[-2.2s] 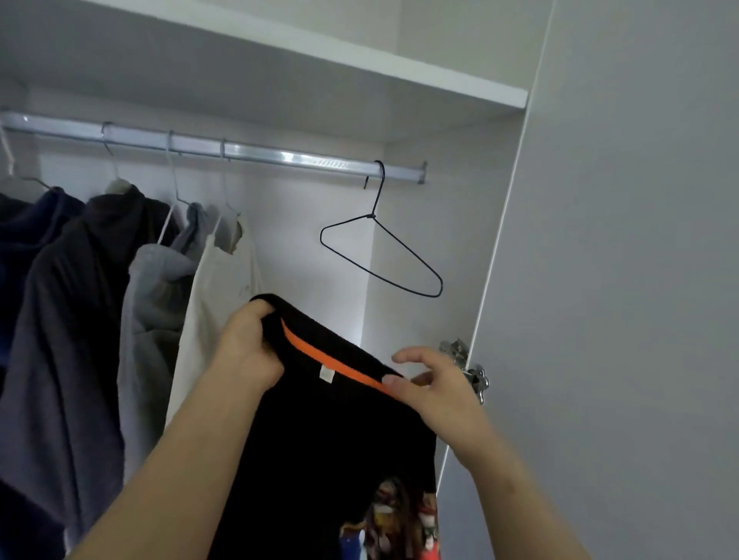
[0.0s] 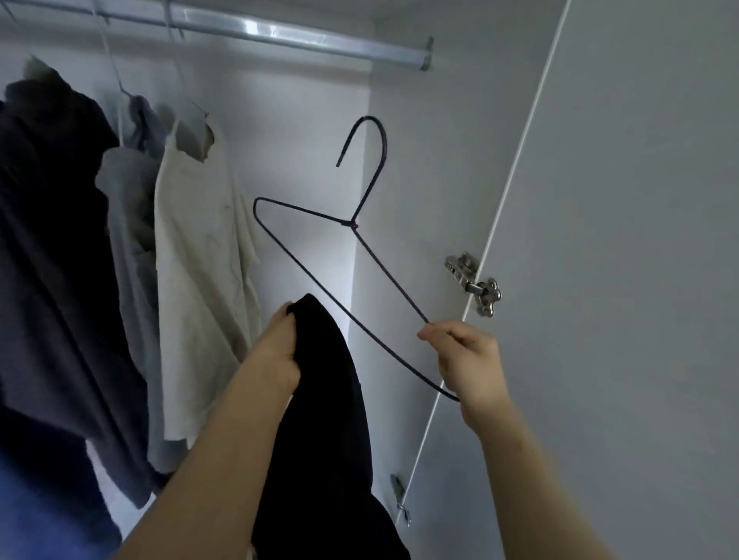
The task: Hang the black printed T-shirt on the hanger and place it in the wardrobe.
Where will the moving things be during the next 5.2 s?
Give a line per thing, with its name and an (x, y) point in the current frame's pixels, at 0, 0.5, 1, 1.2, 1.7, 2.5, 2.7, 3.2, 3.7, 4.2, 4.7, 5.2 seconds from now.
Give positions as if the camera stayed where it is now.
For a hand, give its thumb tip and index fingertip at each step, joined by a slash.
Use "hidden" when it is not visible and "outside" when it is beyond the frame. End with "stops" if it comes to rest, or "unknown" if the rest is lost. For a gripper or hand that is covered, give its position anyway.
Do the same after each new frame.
purple wire hanger: (352, 240) (244, 402) (328, 559) outside outside outside outside outside outside outside outside outside
right hand: (423, 330)/(420, 338) (374, 556)/outside outside (376, 557)/(371, 555) outside (346, 556)/outside outside outside (452, 548)/outside outside outside (533, 490)/(537, 529)

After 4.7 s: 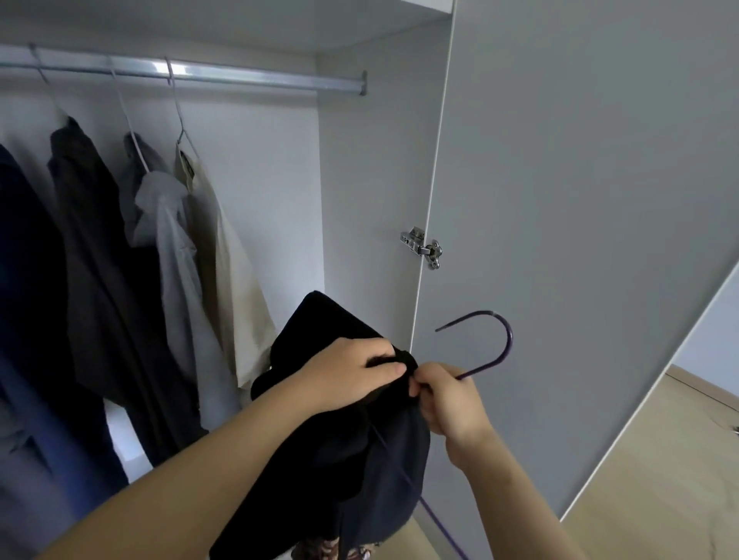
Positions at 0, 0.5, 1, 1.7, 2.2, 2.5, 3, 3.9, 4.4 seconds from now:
black T-shirt with printed sleeves: (335, 450) (374, 449) (328, 448) (243, 406) (301, 434) (322, 446) (320, 463) (339, 458) (367, 447)
purple wire hanger: (450, 375) (449, 338) (405, 277) (251, 253) (305, 288) (379, 321) (383, 336) (378, 307) (389, 280)
left hand: (410, 361)/(384, 377) (406, 337)/(390, 339) (360, 289)/(351, 287) (205, 268)/(210, 257) (251, 294)/(256, 291) (326, 326)/(320, 332) (344, 343)/(323, 355) (325, 314)/(295, 336) (340, 281)/(324, 302)
right hand: (415, 380)/(419, 395) (458, 311)/(459, 320) (361, 377)/(390, 359) (430, 355)/(445, 348) (403, 334)/(404, 325) (381, 332)/(401, 325) (385, 353)/(408, 339) (416, 323)/(433, 340) (443, 310)/(468, 329)

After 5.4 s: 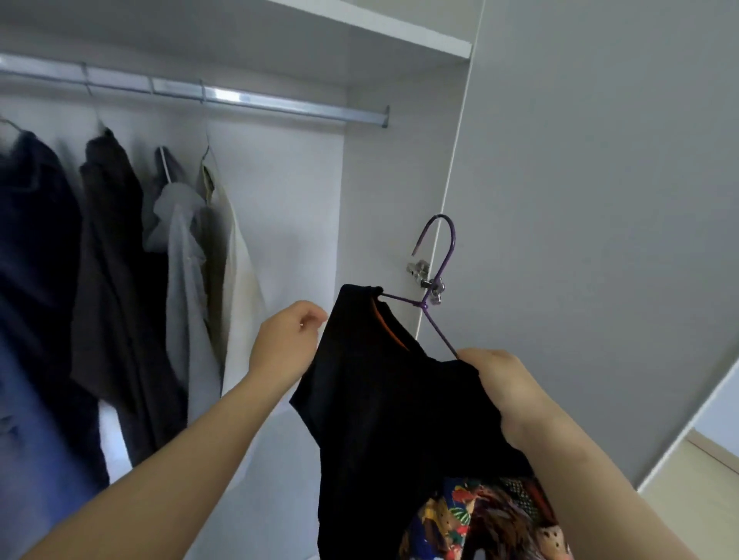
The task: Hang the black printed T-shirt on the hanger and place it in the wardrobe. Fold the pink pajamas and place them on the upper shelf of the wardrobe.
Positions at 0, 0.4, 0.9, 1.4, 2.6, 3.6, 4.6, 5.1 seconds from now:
black T-shirt with printed sleeves: (398, 433) (322, 309) (278, 210) (293, 205) (293, 227) (318, 272) hidden hidden
purple wire hanger: (424, 306) (345, 222) (292, 141) (293, 132) (294, 151) hidden hidden hidden
cream top on a white hanger: (234, 294) (234, 294) (226, 226) (240, 221) (253, 243) (276, 311) hidden hidden
left hand: (304, 315)/(326, 317) (239, 219)/(258, 216) (233, 192)/(231, 185) (253, 192)/(252, 181) (265, 187)/(249, 159) (449, 346)/(455, 338) unknown
right hand: (450, 358)/(450, 373) (367, 262)/(355, 269) (308, 171)/(296, 177) (308, 160)/(299, 161) (314, 180)/(312, 176) (484, 374)/(474, 370) unknown

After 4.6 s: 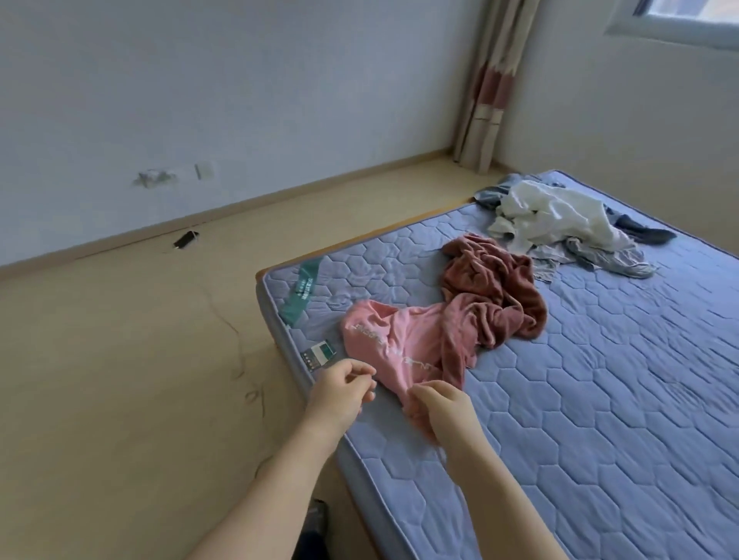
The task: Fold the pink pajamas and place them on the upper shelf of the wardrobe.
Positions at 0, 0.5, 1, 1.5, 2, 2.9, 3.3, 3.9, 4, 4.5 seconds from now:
pink pajama shirt: (395, 344) (395, 344) (392, 341) (404, 333) (417, 316) (397, 317) (400, 293) (407, 277) (406, 281) (397, 246)
left hand: (363, 378)/(376, 377) (346, 343)/(352, 339) (383, 336)/(352, 334) (404, 324)/(404, 330) (412, 264)/(411, 257) (378, 204)/(376, 211) (386, 164)/(401, 184) (431, 240)/(427, 166) (425, 245)/(427, 182) (406, 164)/(399, 138)
right hand: (412, 391)/(405, 396) (397, 362)/(389, 357) (391, 373)/(402, 362) (398, 362)/(407, 351) (439, 288)/(430, 287) (434, 244)/(424, 252) (408, 235)/(424, 237) (442, 181)/(434, 175) (436, 183)/(429, 176) (406, 210)/(407, 188)

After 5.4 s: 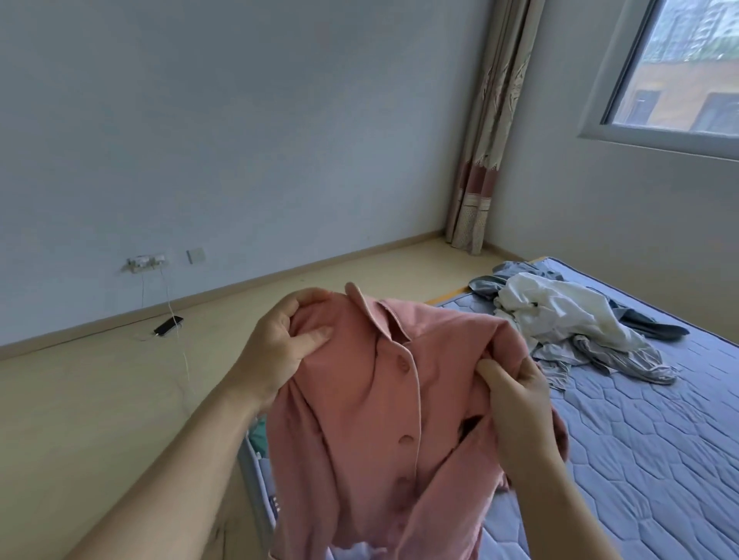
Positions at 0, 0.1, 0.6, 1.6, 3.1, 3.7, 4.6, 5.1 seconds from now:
pink pajama shirt: (387, 416) (388, 420) (380, 373) (373, 436) (367, 428) (377, 421) (378, 432) (382, 419)
dark red fleece garment: (559, 436) (559, 436) (559, 436) (559, 436) (559, 436) (559, 436) (473, 413) (488, 399)
left hand: (335, 326)/(335, 294) (328, 329)/(332, 297) (351, 303)/(355, 271) (331, 461)/(322, 434) (359, 451)/(360, 438) (382, 444)/(384, 430) (403, 495)/(401, 481) (471, 452)/(466, 434)
right hand: (476, 360)/(469, 354) (478, 368)/(467, 365) (420, 315)/(429, 299) (372, 497)/(392, 472) (407, 472)/(407, 471) (427, 425)/(447, 413) (454, 525)/(466, 519) (468, 502)/(462, 485)

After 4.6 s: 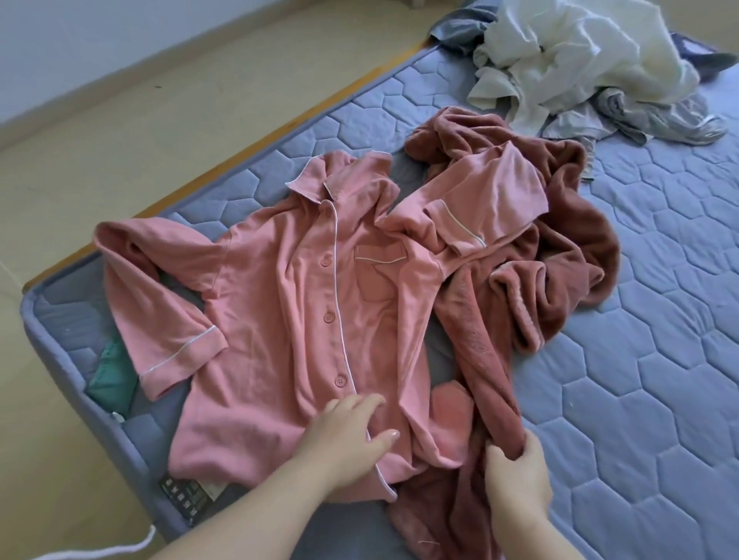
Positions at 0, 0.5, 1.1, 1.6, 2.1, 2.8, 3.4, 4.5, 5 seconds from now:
pink pajama shirt: (329, 329) (333, 308) (333, 308) (333, 308) (331, 319) (339, 352) (338, 348) (320, 378) (314, 391)
dark red fleece garment: (531, 271) (520, 273) (542, 290) (530, 142) (519, 207) stops
left hand: (396, 424)/(386, 392) (515, 336)/(491, 298) (581, 349)/(591, 337) (513, 265)/(520, 258) (389, 408)/(401, 403) (322, 488)/(316, 477) (360, 484)/(368, 466) (187, 535)/(203, 511) outside
right hand: (486, 443)/(498, 421) (553, 466)/(542, 440) (660, 460)/(625, 449) (690, 147)/outside (421, 462)/(424, 408) (490, 452)/(485, 472) (463, 493)/(455, 498) (432, 501)/(433, 521) (442, 556)/(456, 548)

